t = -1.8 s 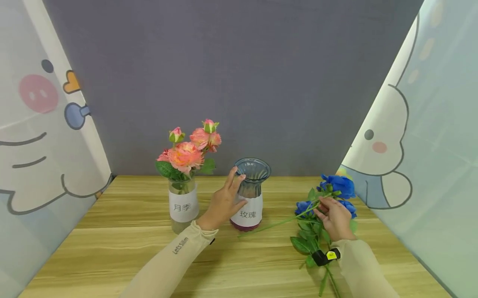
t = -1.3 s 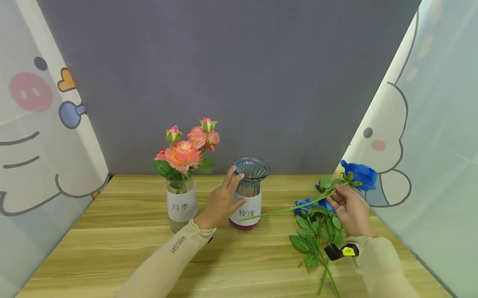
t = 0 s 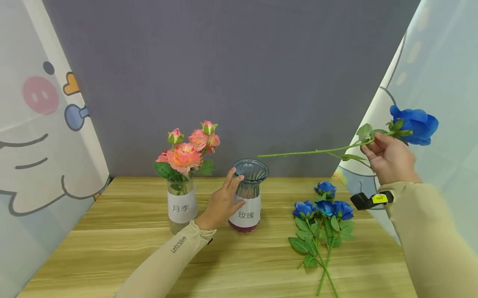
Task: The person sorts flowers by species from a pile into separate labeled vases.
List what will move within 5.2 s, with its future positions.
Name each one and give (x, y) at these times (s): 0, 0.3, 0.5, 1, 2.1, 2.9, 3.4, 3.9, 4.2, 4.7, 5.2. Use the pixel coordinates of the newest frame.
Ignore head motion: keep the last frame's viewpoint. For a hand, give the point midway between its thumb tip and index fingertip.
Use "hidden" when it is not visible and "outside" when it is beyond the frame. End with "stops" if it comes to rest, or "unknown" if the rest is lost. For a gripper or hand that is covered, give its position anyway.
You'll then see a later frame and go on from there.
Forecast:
blue rose with long stem: (358, 145) (355, 137) (350, 133) (339, 131) (298, 124) (278, 136) (269, 147) (263, 151) (260, 153) (260, 154) (267, 154)
right hand: (381, 130) (378, 119) (372, 114) (358, 110) (300, 103) (277, 127) (268, 139) (261, 146) (257, 149) (257, 151) (274, 157)

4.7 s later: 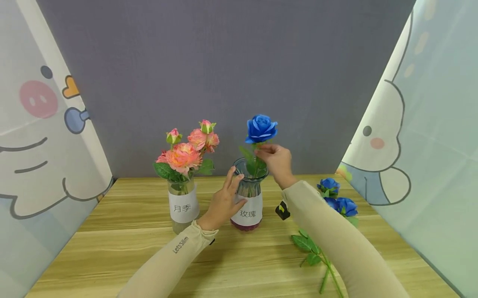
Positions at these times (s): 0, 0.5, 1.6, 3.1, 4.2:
lighter blue leafy rose: (308, 240) (308, 240) (308, 240) (306, 231) (296, 219)
right hand: (256, 149) (274, 155) (319, 202) (309, 226) (309, 204)

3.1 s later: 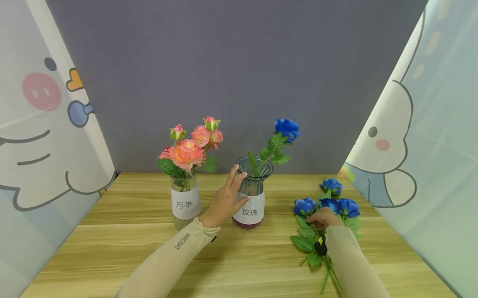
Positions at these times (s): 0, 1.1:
lighter blue leafy rose: (310, 232) (301, 220)
right hand: (311, 226) (311, 204)

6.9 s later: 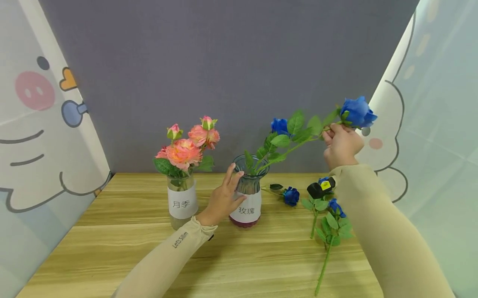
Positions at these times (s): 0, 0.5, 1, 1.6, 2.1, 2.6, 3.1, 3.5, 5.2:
lighter blue leafy rose: (312, 138) (297, 140) (281, 139) (269, 151) (266, 154) stops
right hand: (338, 121) (316, 126) (294, 125) (278, 143) (271, 154) (269, 152) (267, 151) (269, 155) unknown

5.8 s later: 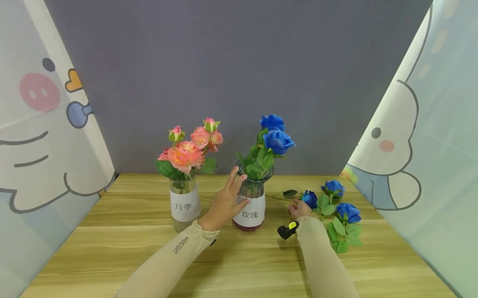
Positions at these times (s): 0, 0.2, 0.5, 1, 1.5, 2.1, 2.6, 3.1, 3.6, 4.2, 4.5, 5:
dark blue rose with thin stem: (294, 198) (294, 198) (294, 198) (297, 196) (297, 198) (299, 203) (298, 203) (299, 201) (306, 195) (315, 178) (319, 166) (332, 154)
right hand: (301, 203) (302, 203) (302, 202) (314, 202) (310, 205) (310, 209) (303, 206) (303, 202) (311, 193) (326, 172) (331, 158) (348, 142)

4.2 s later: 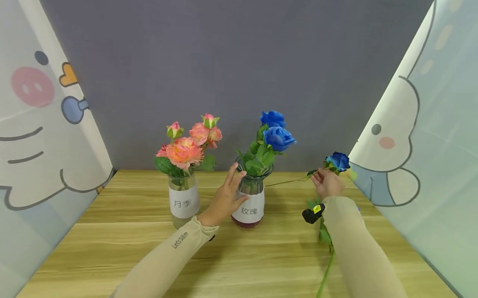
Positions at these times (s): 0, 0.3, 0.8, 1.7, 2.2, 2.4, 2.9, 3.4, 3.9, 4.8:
dark blue rose with thin stem: (314, 175) (319, 164) (333, 151) (346, 145) (333, 139) (324, 137) (304, 136) (289, 135) (277, 143) (268, 153)
right hand: (325, 169) (331, 155) (348, 139) (360, 133) (345, 127) (334, 127) (305, 128) (287, 133) (276, 142) (264, 157)

